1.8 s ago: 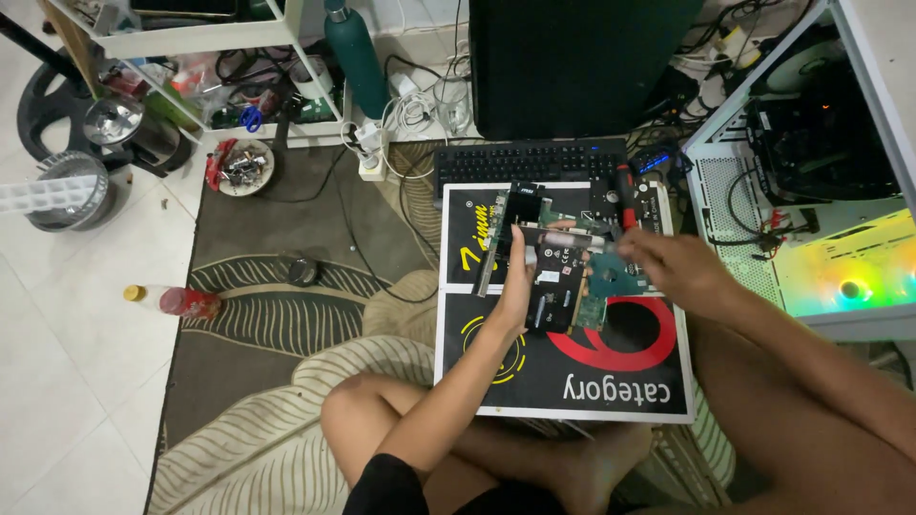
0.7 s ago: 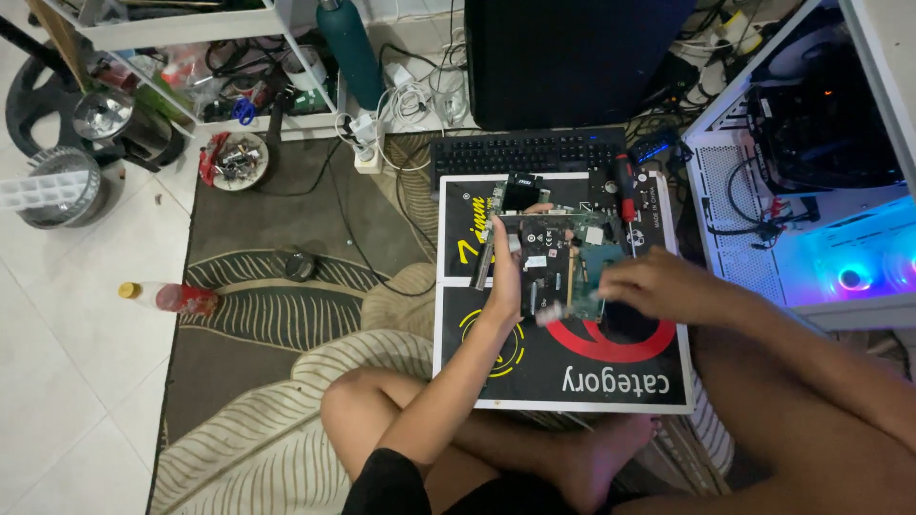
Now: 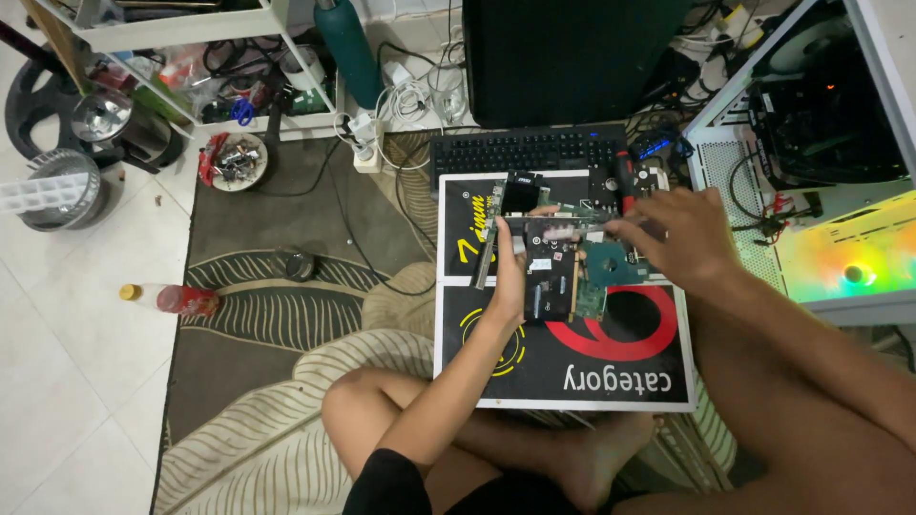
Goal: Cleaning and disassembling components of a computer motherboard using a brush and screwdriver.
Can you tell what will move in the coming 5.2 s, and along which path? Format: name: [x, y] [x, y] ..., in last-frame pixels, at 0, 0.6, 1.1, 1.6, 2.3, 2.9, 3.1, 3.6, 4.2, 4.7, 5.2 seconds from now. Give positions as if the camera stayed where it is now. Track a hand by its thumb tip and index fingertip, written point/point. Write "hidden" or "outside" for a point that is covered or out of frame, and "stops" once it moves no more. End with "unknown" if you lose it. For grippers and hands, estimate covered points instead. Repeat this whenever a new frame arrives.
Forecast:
toothbrush: [590, 230] [575, 265] [584, 232] [586, 246] [599, 296] [594, 243] [586, 256] [578, 287] [584, 218] [586, 213] [598, 212]
right hand: [612, 228]/[633, 225] [588, 263]/[622, 254] [594, 228]/[623, 213] [598, 239]/[632, 222] [609, 296]/[633, 269] [615, 236]/[643, 225] [598, 259]/[633, 240] [595, 281]/[615, 265] [629, 230]/[626, 222] [635, 222]/[629, 229] [641, 226]/[636, 225]

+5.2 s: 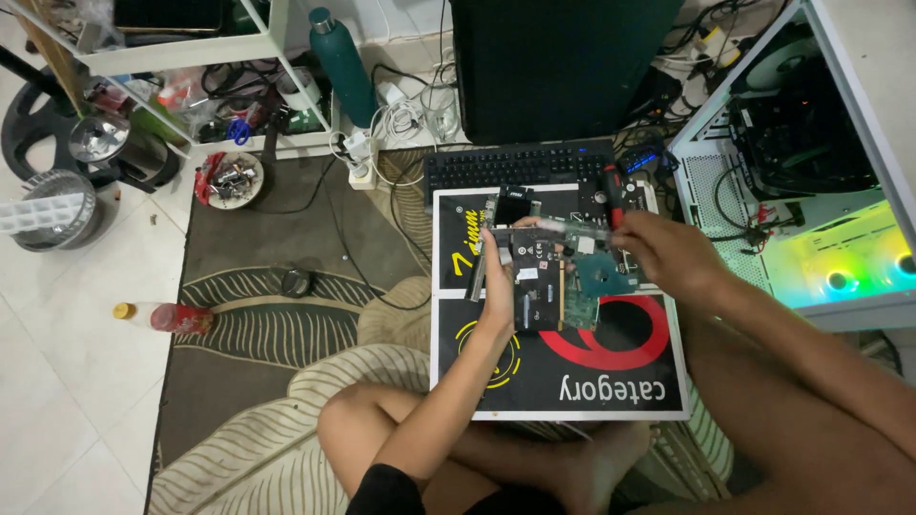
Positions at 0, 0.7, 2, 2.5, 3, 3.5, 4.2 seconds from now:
toothbrush: [582, 232] [576, 241] [567, 299] [567, 293] [564, 299] [569, 271] [578, 252]
right hand: [624, 244]/[619, 243] [619, 255]/[614, 248] [604, 297]/[589, 285] [600, 294]/[592, 290] [601, 294]/[590, 299] [617, 275]/[601, 271] [619, 262]/[617, 257]

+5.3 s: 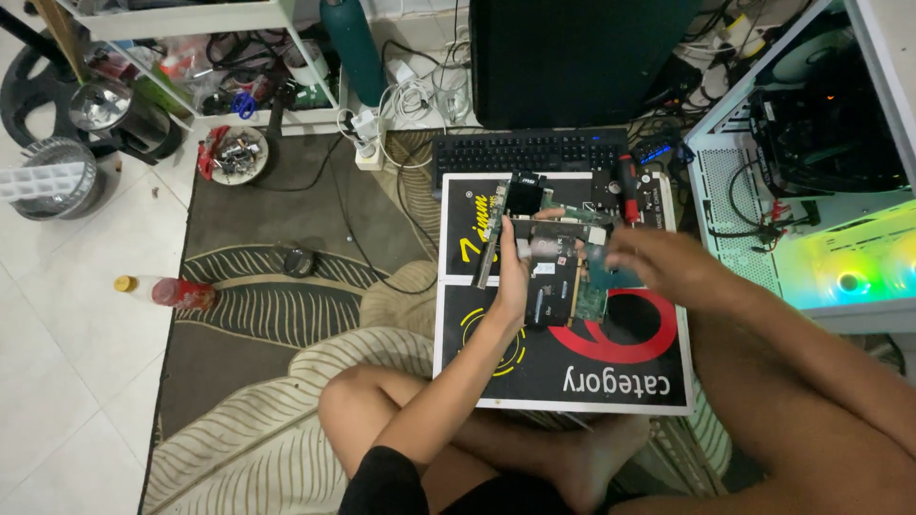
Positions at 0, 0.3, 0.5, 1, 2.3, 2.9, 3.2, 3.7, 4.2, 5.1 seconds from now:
toothbrush: [577, 250] [572, 266] [574, 263] [574, 261] [585, 227] [575, 258] [580, 240] [580, 241] [592, 231] [572, 272]
left hand: [499, 210]/[562, 209] [499, 212]/[560, 210] [498, 213]/[558, 207] [497, 210]/[556, 204] [503, 216]/[556, 201] [497, 215]/[549, 196] [504, 218]/[550, 194] [509, 221]/[553, 197] stops
right hand: [623, 258]/[610, 263] [612, 267]/[604, 255] [614, 266]/[602, 249] [613, 266]/[609, 256] [623, 243]/[620, 235] [614, 261]/[604, 254] [626, 248]/[615, 255] [638, 251]/[621, 250] [640, 244]/[624, 235] [616, 270]/[596, 267]

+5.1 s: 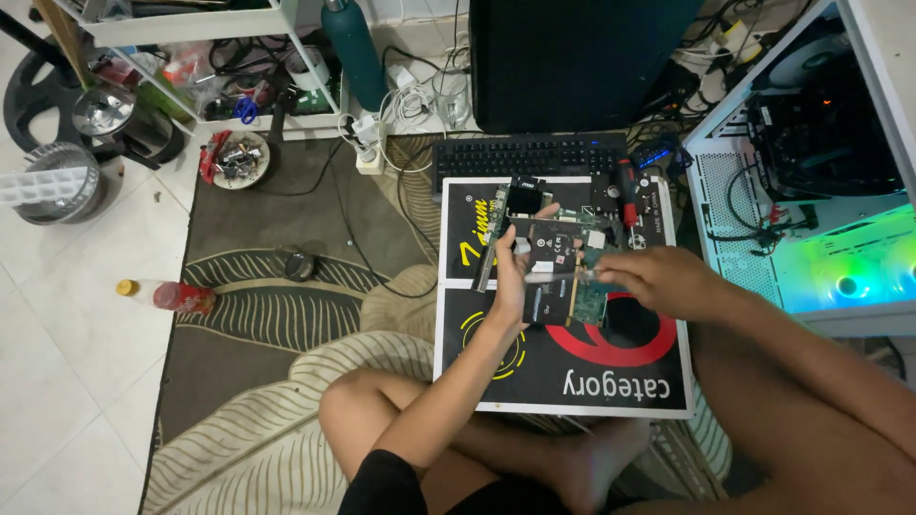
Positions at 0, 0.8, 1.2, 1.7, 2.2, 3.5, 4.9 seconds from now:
toothbrush: [571, 276] [577, 255] [576, 267] [575, 262] stops

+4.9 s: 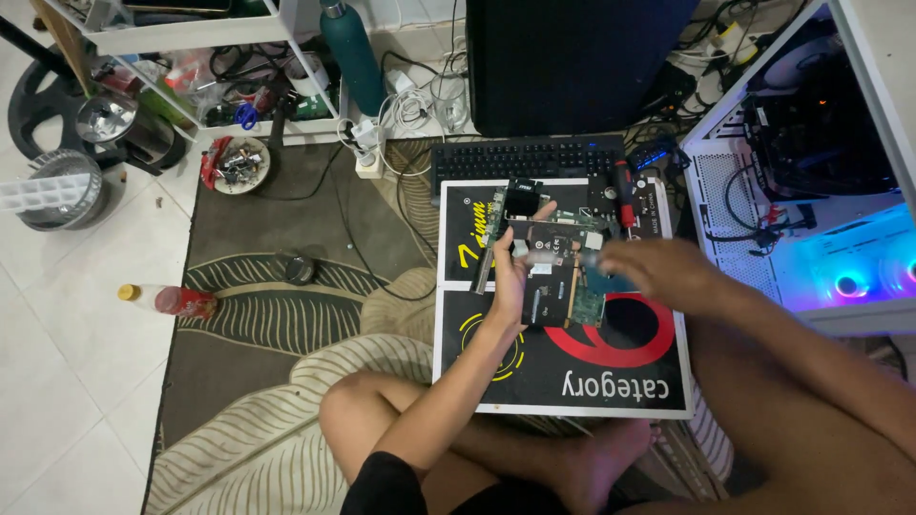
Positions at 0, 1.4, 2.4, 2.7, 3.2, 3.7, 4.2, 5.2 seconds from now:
toothbrush: [572, 259] [571, 287] [571, 304] [570, 280] [574, 266] [571, 264] [578, 251] [579, 253]
right hand: [613, 262]/[598, 264] [613, 292]/[592, 281] [613, 287]/[593, 285] [609, 283]/[591, 273] [616, 264]/[592, 257] [616, 261]/[595, 254] [618, 256]/[604, 259] [625, 253]/[607, 255]

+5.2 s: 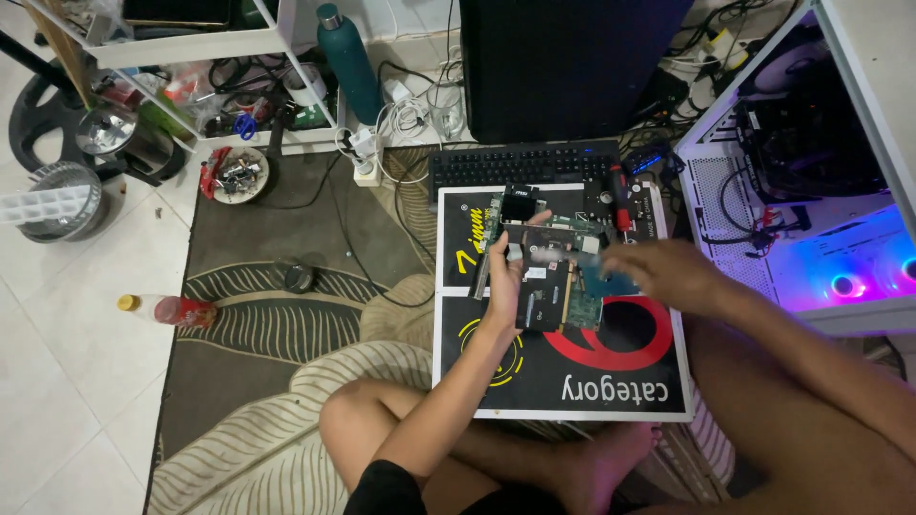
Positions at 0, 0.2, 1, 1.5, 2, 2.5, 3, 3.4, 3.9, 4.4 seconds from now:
toothbrush: [575, 257] [574, 262] [580, 257] [575, 262] [581, 243] [580, 238] [579, 237] [566, 282] [567, 281] [568, 271]
left hand: [501, 232]/[546, 212] [503, 233]/[546, 212] [505, 232]/[550, 215] [512, 235]/[556, 217] [514, 231]/[558, 214] [530, 237]/[557, 212] [506, 226]/[558, 212] stops
right hand: [620, 257]/[603, 259] [620, 262]/[600, 267] [620, 264]/[600, 261] [612, 272]/[601, 262] [619, 247]/[603, 245] [619, 247]/[603, 248] [617, 255]/[601, 248] [603, 288]/[587, 278] [607, 279]/[589, 271] [607, 274]/[589, 271]

